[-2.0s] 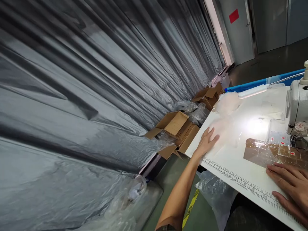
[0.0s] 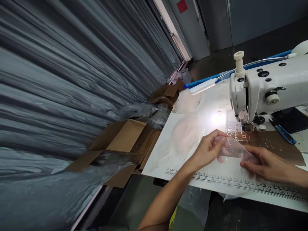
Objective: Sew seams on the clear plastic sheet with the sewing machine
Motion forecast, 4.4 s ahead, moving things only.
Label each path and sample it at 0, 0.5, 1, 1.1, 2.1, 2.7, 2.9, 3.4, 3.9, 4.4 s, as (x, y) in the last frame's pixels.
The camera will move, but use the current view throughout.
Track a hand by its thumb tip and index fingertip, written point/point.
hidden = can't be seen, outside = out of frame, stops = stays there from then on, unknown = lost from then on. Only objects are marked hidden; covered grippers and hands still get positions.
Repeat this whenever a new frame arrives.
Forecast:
translucent plastic sheet: (234, 149) (234, 145) (240, 145) (242, 146) (239, 146) (229, 143) (229, 140) (233, 144) (234, 140) (235, 142)
right hand: (241, 159)/(232, 150) (249, 143)/(242, 139) (258, 135)/(252, 134) (259, 135)/(253, 134) (246, 144)/(244, 148) (242, 145)/(245, 152) (244, 140)/(246, 143) (244, 139)/(240, 135) (251, 137)/(246, 137) (249, 153)/(239, 147)

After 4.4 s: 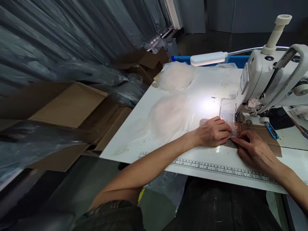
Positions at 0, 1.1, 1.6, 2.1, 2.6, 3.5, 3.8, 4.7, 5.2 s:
translucent plastic sheet: (227, 132) (227, 131) (228, 130) (228, 130) (228, 130) (228, 127) (228, 123) stops
left hand: (230, 136)/(228, 137) (228, 135)/(227, 136) (229, 136)/(228, 136) (230, 137)/(228, 136) (232, 140)/(228, 126) (233, 133)/(231, 122) (232, 128)/(233, 118) (232, 129)/(234, 119) (227, 133)/(229, 133)
right hand: (240, 145)/(230, 138) (240, 132)/(233, 126) (245, 132)/(236, 124) (242, 138)/(232, 134) (241, 138)/(233, 134) (242, 137)/(232, 132) (242, 133)/(232, 128) stops

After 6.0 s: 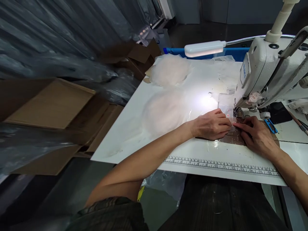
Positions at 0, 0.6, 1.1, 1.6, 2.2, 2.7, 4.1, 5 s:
translucent plastic sheet: (227, 117) (225, 115) (224, 109) (225, 105) (224, 100) (223, 98) (222, 95) (229, 81)
left hand: (228, 130)/(228, 132) (227, 133)/(228, 132) (227, 131)/(229, 126) (228, 131)/(230, 121) (229, 130)/(230, 116) (229, 131)/(231, 114) (230, 126)/(231, 108) (205, 99)/(208, 93)
right hand: (241, 130)/(233, 123) (241, 129)/(233, 123) (240, 126)/(233, 119) (239, 126)/(233, 120) (246, 120)/(241, 122) (246, 118)/(245, 116) (248, 121)/(246, 120) (248, 124)/(244, 122)

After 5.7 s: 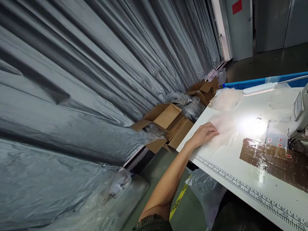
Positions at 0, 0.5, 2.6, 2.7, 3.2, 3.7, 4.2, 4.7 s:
translucent plastic sheet: (279, 109) (279, 109) hidden (281, 102) (277, 100) (273, 100) stops
translucent plastic sheet: (222, 132) (253, 151) (269, 159) (267, 157) (267, 158) (270, 159) (276, 157) (275, 151)
left hand: (219, 132)/(217, 134) (250, 152)/(256, 150) unknown

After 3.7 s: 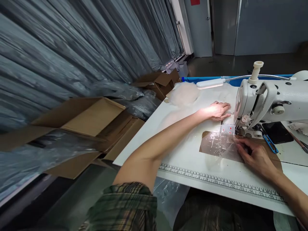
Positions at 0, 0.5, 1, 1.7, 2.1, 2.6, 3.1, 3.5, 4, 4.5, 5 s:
translucent plastic sheet: (223, 148) (227, 145) (227, 140) stops
left hand: (228, 115)/(226, 113) (228, 148)/(230, 148) (230, 139)/(232, 131) (231, 144)/(232, 143) (230, 142)/(230, 144) (229, 141)/(231, 143) (230, 142)/(230, 143) (230, 143)/(232, 144) (229, 144)/(231, 145) (227, 145)/(230, 145) (229, 139)/(230, 136)
right hand: (237, 145)/(234, 144) (238, 147)/(237, 146) (237, 144)/(235, 144) (245, 135)/(243, 137) (239, 142)/(233, 136) (238, 143)/(232, 136) (239, 143)/(233, 138) (240, 144)/(232, 137) (245, 143)/(237, 138) (244, 147)/(233, 142) (241, 149)/(233, 144)

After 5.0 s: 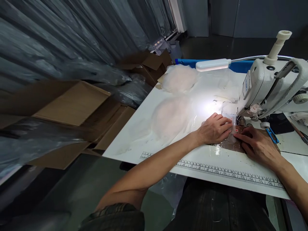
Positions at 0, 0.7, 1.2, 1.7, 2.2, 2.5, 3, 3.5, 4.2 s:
translucent plastic sheet: (229, 130) (229, 129) (229, 129) (229, 127) (229, 126) (229, 125) (230, 125) (230, 125) (230, 122)
left hand: (231, 130)/(231, 127) (231, 133)/(232, 125) (231, 133)/(234, 125) (234, 130)/(234, 124) (233, 129)/(235, 122) (232, 130)/(235, 122) (234, 130)/(235, 121) (230, 135)/(231, 135) (229, 137)/(229, 136)

